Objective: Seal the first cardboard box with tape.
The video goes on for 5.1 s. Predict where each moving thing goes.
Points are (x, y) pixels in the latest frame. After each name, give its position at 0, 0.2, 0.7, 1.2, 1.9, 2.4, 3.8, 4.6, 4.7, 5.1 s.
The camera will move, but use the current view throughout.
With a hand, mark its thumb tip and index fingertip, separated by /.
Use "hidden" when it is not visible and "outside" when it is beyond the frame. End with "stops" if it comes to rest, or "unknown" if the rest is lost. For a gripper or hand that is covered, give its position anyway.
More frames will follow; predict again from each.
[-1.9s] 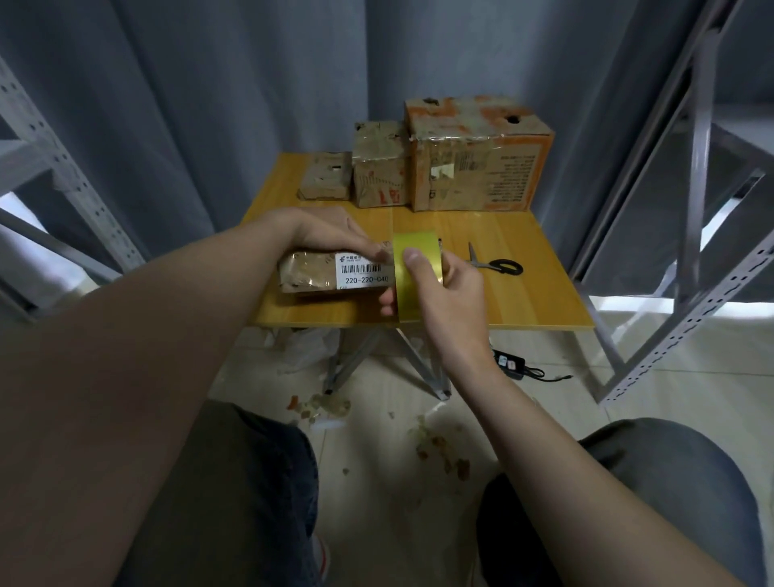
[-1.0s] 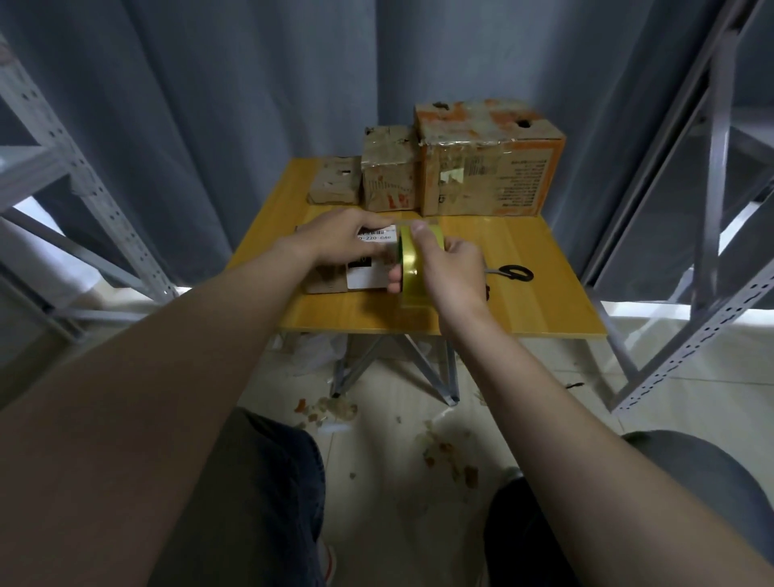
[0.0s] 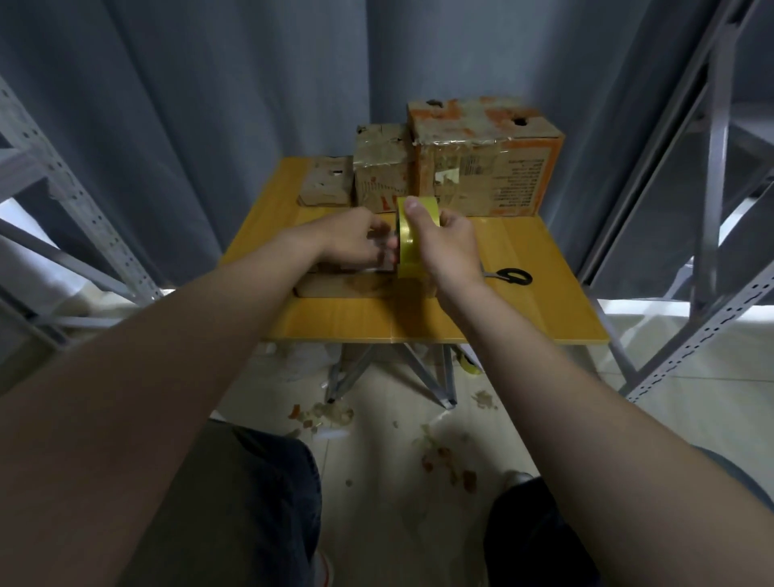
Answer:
long cardboard box with white label: (366, 274) (366, 272) (368, 272) (366, 299) (369, 306) (365, 308) (382, 300) stops
yellow tape roll: (417, 236) (415, 231) (416, 289) (415, 354) (410, 387) (405, 381) (398, 397) (398, 388) (398, 382) (390, 390)
left hand: (391, 260)/(392, 250) (391, 283)/(383, 261) (386, 280)/(387, 254) (392, 313)/(394, 261) (397, 325)/(392, 259) (386, 311)/(388, 247) (381, 306)/(403, 323) (411, 343)/(409, 370) (407, 345)/(406, 359) (403, 344)/(408, 361)
right hand: (412, 201)/(407, 226) (407, 189)/(407, 229) (418, 240)/(404, 272) (413, 313)/(397, 331) (411, 349)/(397, 367) (402, 345)/(390, 357) (404, 360)/(387, 371) (417, 345)/(400, 358) (415, 341)/(400, 355) (492, 269)/(510, 283)

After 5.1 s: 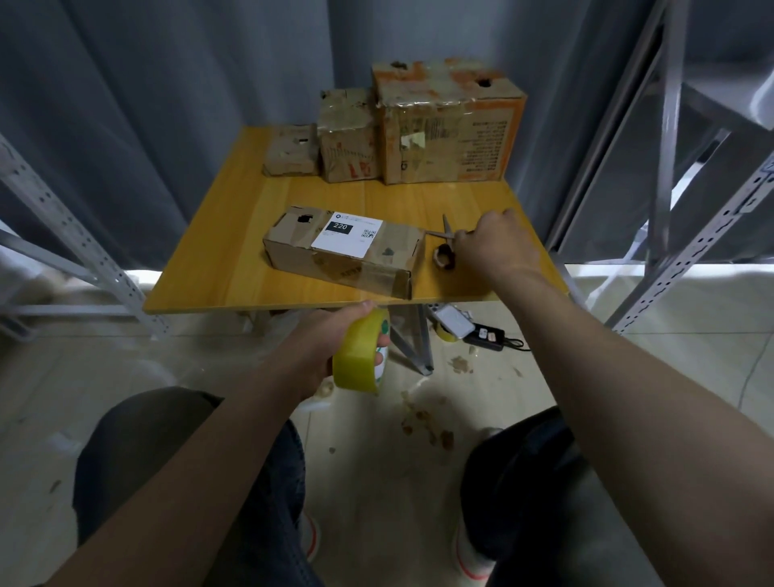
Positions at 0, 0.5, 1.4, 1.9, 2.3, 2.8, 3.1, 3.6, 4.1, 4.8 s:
yellow tape roll: (362, 350) (359, 353) (358, 355) (355, 352) (356, 353) (352, 353) (352, 352) (368, 365) (365, 377) (381, 359)
black-handled scissors: (449, 238) (453, 227) (416, 311) (413, 310) (412, 310) (409, 309) (407, 308) (400, 304) (408, 312) (479, 226)
left hand: (372, 304)/(378, 322) (366, 303)/(377, 324) (366, 305)/(373, 312) (361, 304)/(368, 309) (360, 306)/(367, 309) (363, 305)/(363, 307) (361, 306)/(364, 305) (382, 319)/(380, 321) (381, 333)/(378, 335) (404, 311)/(405, 314)
right hand: (457, 230)/(475, 243) (453, 242)/(468, 247) (419, 338)/(437, 341) (412, 330)/(423, 332) (412, 331)/(424, 334) (407, 328)/(424, 332) (405, 326)/(418, 329) (396, 322)/(417, 327) (408, 339)/(436, 333) (451, 229)/(482, 244)

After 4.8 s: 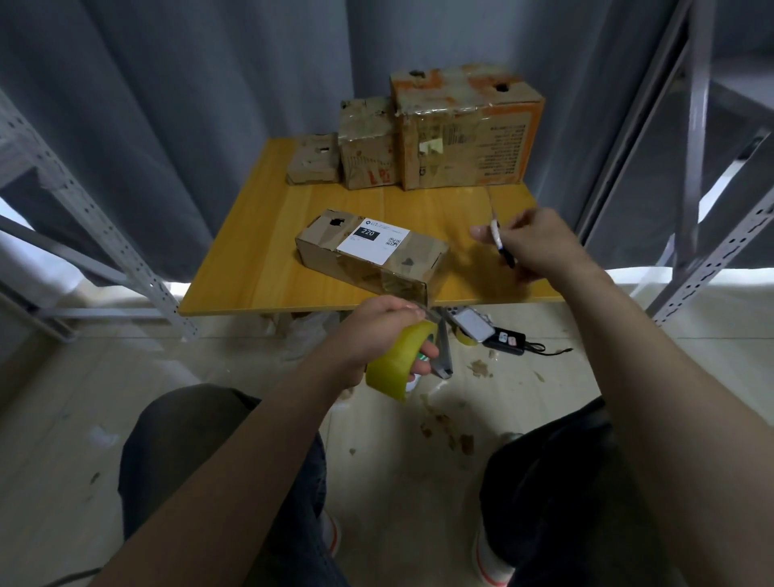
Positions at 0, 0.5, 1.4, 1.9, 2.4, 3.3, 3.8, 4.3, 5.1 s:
long cardboard box with white label: (371, 254) (371, 254) (371, 254) (371, 254) (371, 254) (400, 172) (415, 183) (418, 178) (426, 166)
yellow tape roll: (400, 359) (365, 295) (310, 255) (335, 252) (402, 183) (506, 178) stops
black-handled scissors: (496, 230) (483, 267) (487, 259) stops
left hand: (422, 313)/(424, 316) (369, 254)/(386, 243) (318, 239)/(316, 214) (341, 233)/(320, 197) (419, 154)/(397, 135) (432, 176)/(377, 146) (444, 192)/(393, 156) (449, 187)/(393, 143) (449, 167)/(410, 107)
right hand: (468, 232)/(500, 248) (467, 241)/(481, 235) (330, 216)/(330, 201) (336, 202)/(341, 209) (419, 142)/(463, 72) (477, 86)/(462, 111) (499, 108)/(476, 128) (492, 124)/(472, 125) (478, 71)/(475, 97)

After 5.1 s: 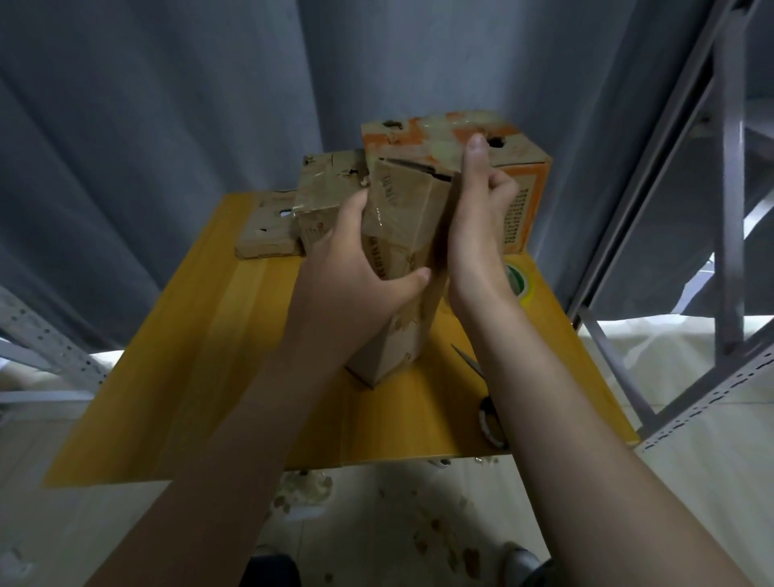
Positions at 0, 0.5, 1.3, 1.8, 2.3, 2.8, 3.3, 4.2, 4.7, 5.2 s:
long cardboard box with white label: (399, 264) (410, 274) (391, 280) (370, 274) (402, 295) (398, 294) (381, 277) (397, 278) (332, 317) (348, 323)
yellow tape roll: (516, 283) (516, 283) (516, 283) (516, 283) (516, 283) (516, 283) (516, 283) (516, 283) (516, 283) (478, 285)
left hand: (430, 271)/(373, 187) (453, 278)/(393, 198) (396, 291)/(358, 210) (421, 274)/(296, 182) (463, 293)/(347, 176) (425, 295)/(343, 170) (400, 260)/(350, 211) (393, 265)/(362, 213) (362, 356)/(348, 268) (364, 358)/(378, 279)
right hand: (466, 142)/(463, 171) (507, 139)/(457, 155) (490, 174)/(472, 185) (428, 162)/(408, 170) (492, 150)/(467, 216) (479, 165)/(454, 220) (456, 138)/(445, 160) (517, 193)/(487, 192) (405, 254)/(402, 262) (483, 295)/(455, 252)

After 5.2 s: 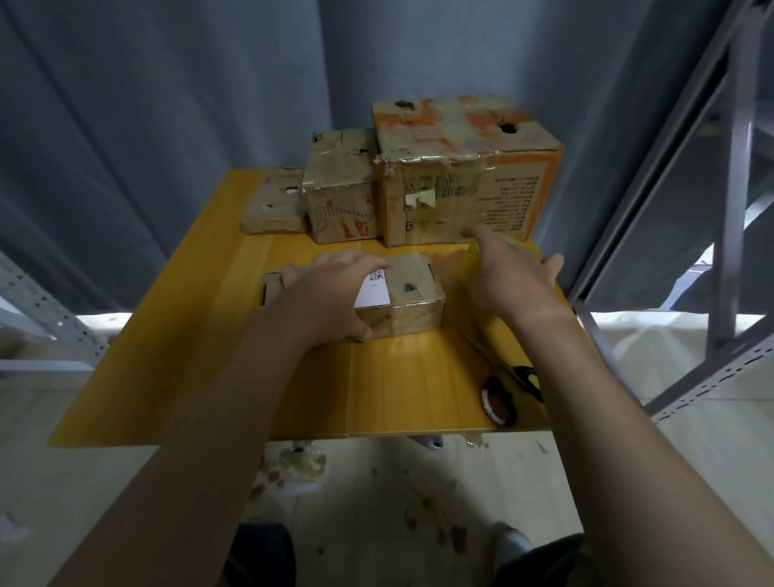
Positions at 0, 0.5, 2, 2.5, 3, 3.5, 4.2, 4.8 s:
long cardboard box with white label: (357, 300) (350, 320) stops
yellow tape roll: (490, 266) (405, 238) (275, 384) (281, 382) (281, 384) (250, 435) (267, 468) (309, 503)
black-handled scissors: (502, 368) (502, 368) (502, 368) (502, 368) (502, 368) (502, 368) (505, 379) (508, 389)
left hand: (371, 335)/(388, 258) (380, 257)/(360, 217) (311, 314)/(321, 340) (319, 317)/(327, 345) (323, 321)/(326, 339) (293, 348)/(309, 372) (297, 373)/(314, 391) (318, 384)/(337, 401)
right hand: (491, 279)/(465, 235) (405, 227)/(403, 177) (301, 236)/(303, 236) (310, 245)/(313, 252) (282, 268)/(298, 271) (261, 285)/(294, 301) (278, 231)/(285, 238) (505, 398)/(536, 384)

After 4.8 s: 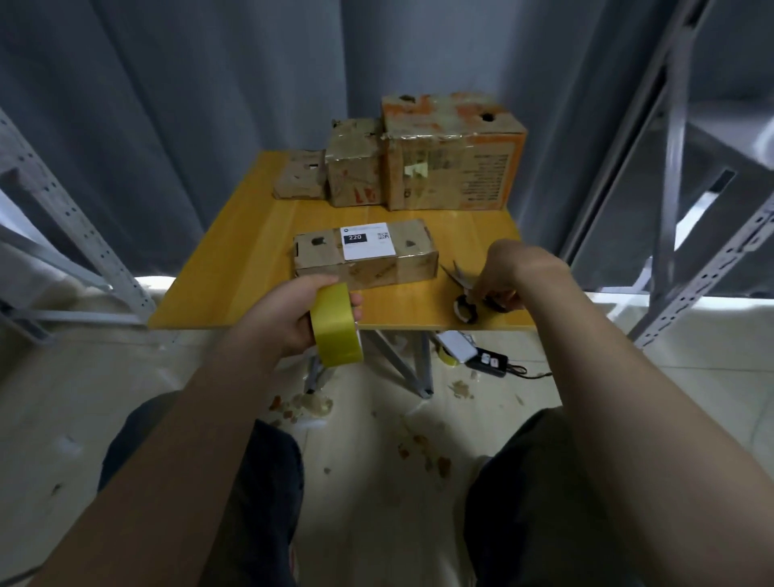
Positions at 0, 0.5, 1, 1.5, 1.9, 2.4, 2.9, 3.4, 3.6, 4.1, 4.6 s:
yellow tape roll: (335, 324) (339, 326) (341, 332) (342, 338) (345, 339) (345, 343) (374, 344) (352, 373) (361, 382) (342, 387) (305, 367)
black-handled scissors: (469, 292) (474, 274) (390, 282) (366, 276) (369, 276) (369, 281) (371, 283) (357, 272) (366, 282) (364, 288) (371, 299)
left hand: (338, 281)/(350, 293) (341, 283)/(350, 291) (343, 287)/(354, 302) (346, 293)/(356, 306) (349, 294)/(355, 307) (348, 297)/(355, 313) (355, 298)/(368, 305) (370, 320)/(373, 330) (377, 330)/(379, 341) (356, 340)/(360, 346) (317, 310)/(322, 331)
right hand: (469, 303)/(491, 293) (464, 285)/(487, 294) (394, 286)/(412, 301) (378, 287)/(391, 293) (387, 289)/(392, 287) (383, 293)/(392, 292) (384, 289)/(393, 291) (368, 275)/(383, 279) (379, 292)/(393, 291) (386, 312)/(393, 303) (400, 330)/(381, 302)

